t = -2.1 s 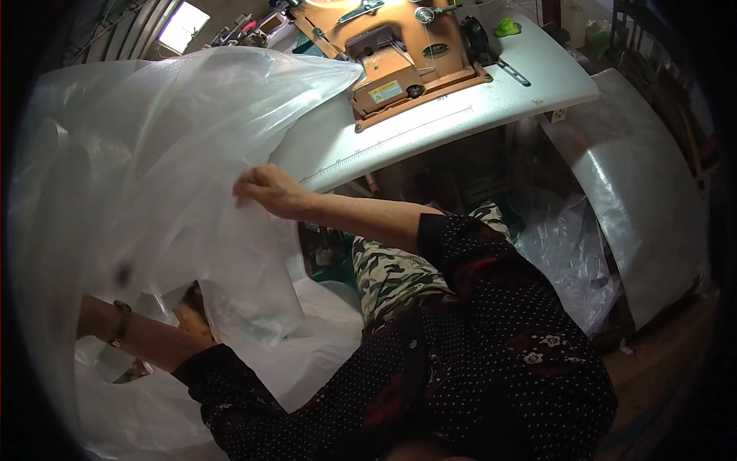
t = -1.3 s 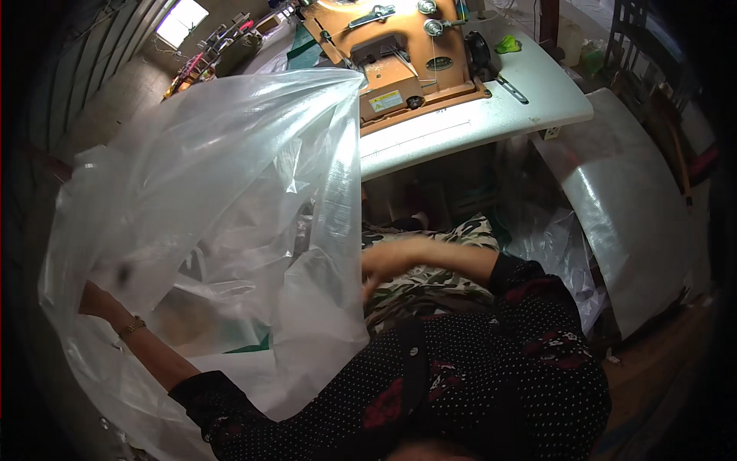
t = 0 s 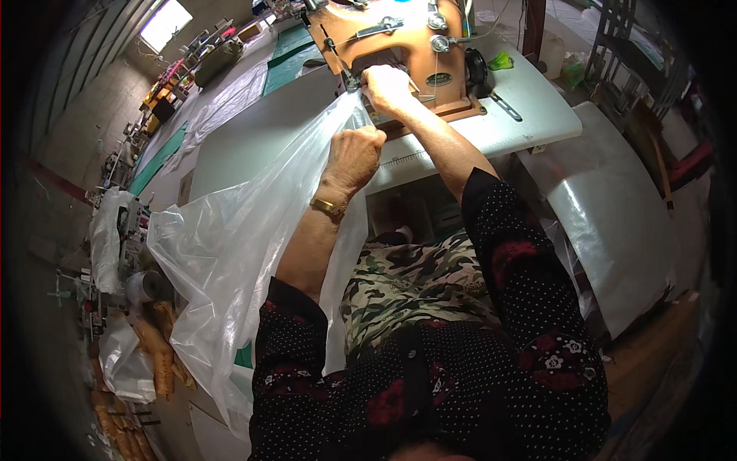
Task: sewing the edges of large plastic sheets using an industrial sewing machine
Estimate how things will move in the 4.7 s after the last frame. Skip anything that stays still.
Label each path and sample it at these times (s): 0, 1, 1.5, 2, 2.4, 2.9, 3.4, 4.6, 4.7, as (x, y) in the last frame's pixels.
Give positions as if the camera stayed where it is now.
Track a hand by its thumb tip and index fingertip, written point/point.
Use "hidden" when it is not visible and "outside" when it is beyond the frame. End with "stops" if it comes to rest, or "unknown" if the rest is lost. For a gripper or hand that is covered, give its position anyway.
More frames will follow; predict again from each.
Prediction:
large translucent plastic sheet: (248, 236) (257, 236) (257, 234) (256, 229) (251, 234) (249, 228) (246, 234) (270, 214) (270, 214)
left hand: (374, 145)/(374, 141) (365, 113)/(343, 98) (348, 108)/(347, 101) (351, 110)/(340, 101) (343, 94)/(333, 99) (347, 100)/(337, 101) (346, 102)/(337, 103) (378, 110)/(357, 117) (379, 109)/(355, 118)
right hand: (366, 89)/(366, 86) (366, 87)/(366, 86) (352, 107)/(370, 109) (357, 133)/(372, 129) (375, 119)/(378, 135) (376, 124)/(380, 136) (481, 58)/(494, 55) (478, 55)/(475, 60) (478, 55)/(475, 60)

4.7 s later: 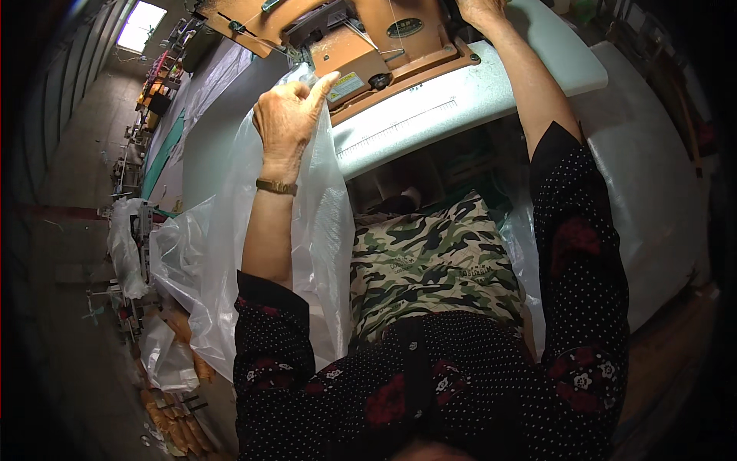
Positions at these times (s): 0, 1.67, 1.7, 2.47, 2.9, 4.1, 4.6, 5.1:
large translucent plastic sheet: (230, 236) (281, 229) (282, 230) (283, 226) (294, 238) (235, 264) stops
left hand: (332, 83)/(307, 98) (289, 102)/(301, 73) (291, 102)/(301, 73) (290, 99)/(300, 71) (314, 120)/(311, 85) (300, 172)/(296, 173) (318, 170)/(306, 178) (320, 180)/(311, 185)
right hand: outside outside outside outside outside (365, 180)/(391, 173) (359, 163)/(365, 168) (342, 195)/(352, 198)

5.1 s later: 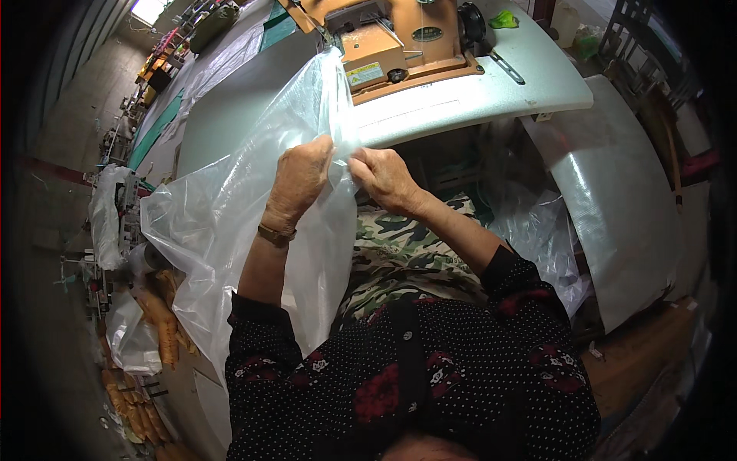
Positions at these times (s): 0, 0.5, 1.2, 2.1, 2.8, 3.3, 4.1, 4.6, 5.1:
large translucent plastic sheet: (236, 219) (239, 210) (236, 218) (245, 189) (231, 192) (239, 190) stops
metal tweezers: (389, 32) (389, 32) (389, 32) (389, 32) (389, 32) (388, 29) (361, 59) stops
left hand: (332, 150)/(323, 154) (325, 156)/(319, 157) (318, 162)/(317, 168) (327, 168)/(328, 167) (345, 75)/(331, 69) (328, 73)/(334, 61) stops
right hand: (350, 167)/(356, 173) (327, 182)/(339, 181) (320, 194)/(333, 194) (292, 172)/(292, 172) (328, 113)/(337, 118) (388, 40)/(405, 35) (371, 73)/(384, 75) (367, 77)/(375, 72) (367, 78)/(375, 76)

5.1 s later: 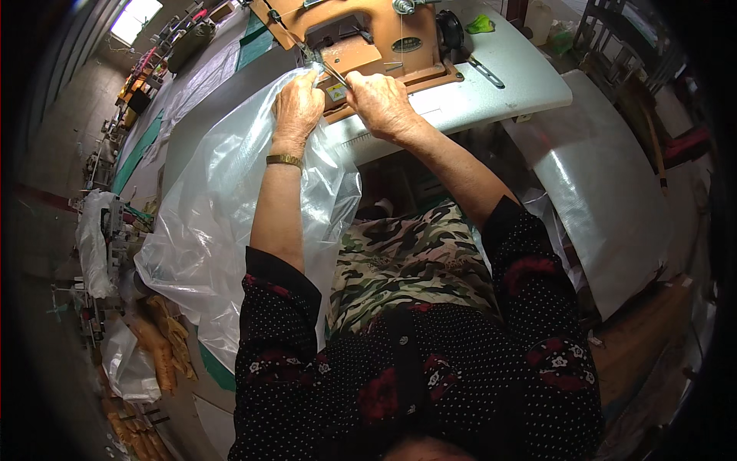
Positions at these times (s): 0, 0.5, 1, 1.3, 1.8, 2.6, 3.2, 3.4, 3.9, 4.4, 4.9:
right hand: (348, 92)/(356, 89) (347, 100)/(349, 94) (342, 90)/(348, 90) (350, 78)/(351, 80) (345, 80)/(350, 85) (351, 79)/(356, 82) (337, 94)/(337, 104) (332, 91)/(327, 98) (321, 91)/(319, 102) (324, 91)/(314, 102) (320, 90)/(313, 100)

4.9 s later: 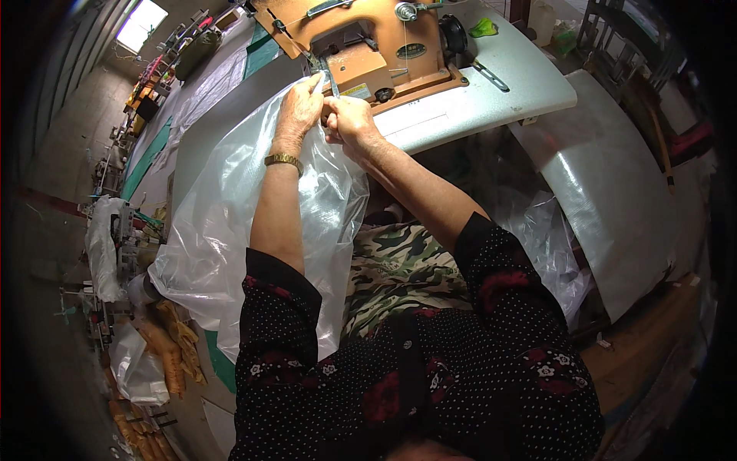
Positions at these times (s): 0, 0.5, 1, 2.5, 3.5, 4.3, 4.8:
large translucent plastic sheet: (236, 219) (235, 219) (241, 221) (252, 231) (258, 223) (267, 223) (263, 229)
left hand: (319, 85)/(319, 75) (320, 86)/(321, 77) (315, 94)/(319, 78) (321, 90)/(327, 88) (331, 81)/(330, 83) (327, 90)/(329, 85) (326, 91)/(328, 92)
right hand: (327, 97)/(319, 108) (328, 101)/(323, 113) (334, 104)/(340, 107) (362, 92)/(343, 71) (347, 81)/(348, 78) (347, 89)/(345, 83) (366, 88)/(341, 69)

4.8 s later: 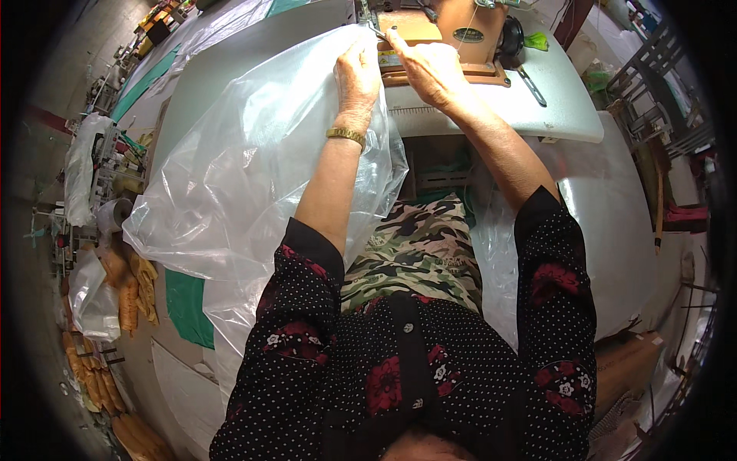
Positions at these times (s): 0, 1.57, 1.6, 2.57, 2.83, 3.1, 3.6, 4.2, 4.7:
large translucent plastic sheet: (259, 173) (256, 176) (256, 176) (255, 167) (252, 168) (253, 167) (251, 171) (248, 166) (245, 167)
metal tweezers: (382, 37) (407, 12) (406, 12) hidden hidden hidden (419, 23) stops
left hand: (371, 45)/(370, 47) (368, 46)/(372, 35) (368, 46)/(371, 36) (362, 49)/(366, 37) (363, 49)/(366, 41) (367, 48)/(371, 39) (360, 53)/(365, 35) (360, 50)/(363, 33) (354, 46)/(352, 31)
right hand: (410, 56)/(392, 28) (415, 32)/(422, 31) (416, 33)/(424, 33) outside outside outside (377, 56)/(375, 32) (370, 57)/(371, 39) (371, 53)/(367, 33)

